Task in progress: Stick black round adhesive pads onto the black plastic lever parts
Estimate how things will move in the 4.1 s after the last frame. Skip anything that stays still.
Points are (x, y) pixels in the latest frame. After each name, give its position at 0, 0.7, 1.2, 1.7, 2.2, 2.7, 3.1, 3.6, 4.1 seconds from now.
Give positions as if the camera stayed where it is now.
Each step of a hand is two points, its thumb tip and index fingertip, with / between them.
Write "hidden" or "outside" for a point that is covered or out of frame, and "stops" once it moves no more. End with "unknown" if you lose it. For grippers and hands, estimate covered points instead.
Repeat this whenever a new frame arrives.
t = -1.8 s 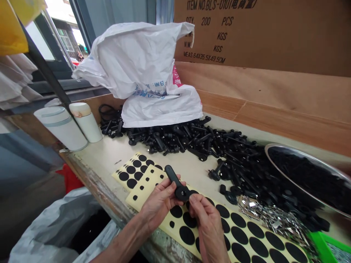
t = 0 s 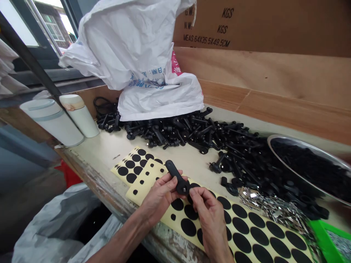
black plastic lever: (177, 178) (175, 180) (175, 181) (86, 198) hidden hidden hidden hidden hidden
black round adhesive pad: hidden hidden hidden (169, 177) (169, 177) (169, 177) (169, 179) (184, 182) (191, 183)
left hand: (178, 178)/(183, 173) (186, 189)/(183, 177) (181, 183)/(180, 177) (84, 210)/(85, 198) (167, 189)/(170, 181) (169, 189)/(170, 181) (162, 180)/(164, 175) (178, 183)/(177, 184) (189, 183)/(182, 187)
right hand: (192, 188)/(190, 198) (190, 191)/(192, 196) (191, 184)/(191, 190) (169, 182)/(165, 182) (176, 183)/(175, 181) (175, 181)/(173, 183) (176, 181)/(176, 186) (193, 185)/(190, 186) (205, 184)/(200, 192)

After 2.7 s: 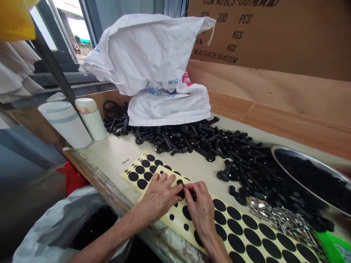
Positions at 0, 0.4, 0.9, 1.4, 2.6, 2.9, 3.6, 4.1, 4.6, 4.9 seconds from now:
black plastic lever: hidden hidden hidden hidden (214, 185) (202, 182) (198, 185) stops
black round adhesive pad: (180, 184) (183, 186) (200, 190) (208, 192) (240, 173) (234, 177) (206, 195) (209, 195) (205, 196) (205, 196)
left hand: (181, 197)/(181, 188) (176, 187)/(176, 182) (193, 191)/(193, 192) (206, 192)/(199, 195) (215, 183)/(213, 181) (203, 177)/(203, 177) (200, 178)/(199, 182) (200, 177)/(200, 183) stops
right hand: (187, 188)/(185, 190) (190, 189)/(189, 194) (209, 193)/(205, 194) (222, 193)/(216, 201) (230, 192)/(234, 178) (237, 191)/(232, 187) (215, 195)/(214, 205) (219, 196)/(217, 206) (212, 196)/(211, 205) (212, 195)/(212, 205)

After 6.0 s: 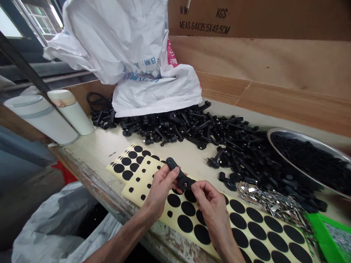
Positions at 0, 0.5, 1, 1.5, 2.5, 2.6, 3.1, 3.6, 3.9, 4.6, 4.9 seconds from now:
black plastic lever: (178, 175) (178, 173) (181, 176) (167, 184) (75, 213) hidden hidden hidden hidden hidden hidden
black round adhesive pad: (186, 184) (188, 182) (188, 184) (177, 193) hidden hidden hidden hidden hidden hidden hidden
black round adhesive pad: hidden hidden hidden hidden (163, 184) (163, 184) (163, 184) (164, 185) (164, 186) (192, 186) (201, 177)
left hand: (180, 166)/(183, 170) (187, 176)/(181, 169) (185, 174)/(184, 171) (176, 198)/(171, 175) (68, 224)/(73, 212) (71, 209)/(74, 205) (160, 196)/(165, 187) (159, 193)/(161, 188) (159, 183)/(160, 188) (191, 185)/(188, 187) (183, 158)/(187, 157)
right hand: (193, 184)/(193, 193) (200, 187)/(193, 189) (194, 183)/(191, 176) (191, 184)/(177, 182) (162, 190)/(157, 192) (174, 182)/(172, 182) (171, 187)/(170, 187) (171, 189)/(170, 191) (176, 185)/(173, 181) (200, 185)/(201, 193) (211, 182)/(210, 190)

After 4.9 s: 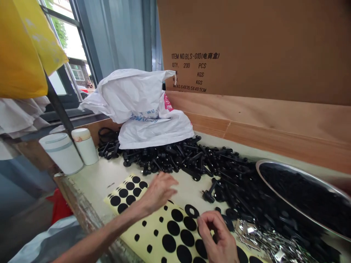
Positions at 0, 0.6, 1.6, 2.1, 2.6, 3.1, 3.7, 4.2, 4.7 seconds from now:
black plastic lever: hidden (186, 197) (184, 206) stops
black round adhesive pad: (191, 211) (214, 186) (188, 217) stops
left hand: (177, 191)/(181, 190) (183, 187)/(186, 191) (184, 203)/(187, 208) stops
right hand: (201, 217)/(201, 227) (200, 214)/(210, 194) (196, 217)/(198, 233) (195, 217)/(196, 230) (195, 218)/(197, 231) (195, 218)/(198, 232) stops

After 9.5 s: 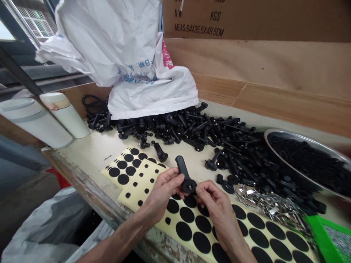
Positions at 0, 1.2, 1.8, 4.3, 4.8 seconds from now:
left hand: (186, 174)/(190, 175) (191, 187)/(195, 175) (194, 191)/(197, 181) unknown
right hand: (198, 186)/(199, 196) (200, 186)/(202, 197) (209, 186)/(203, 198) unknown

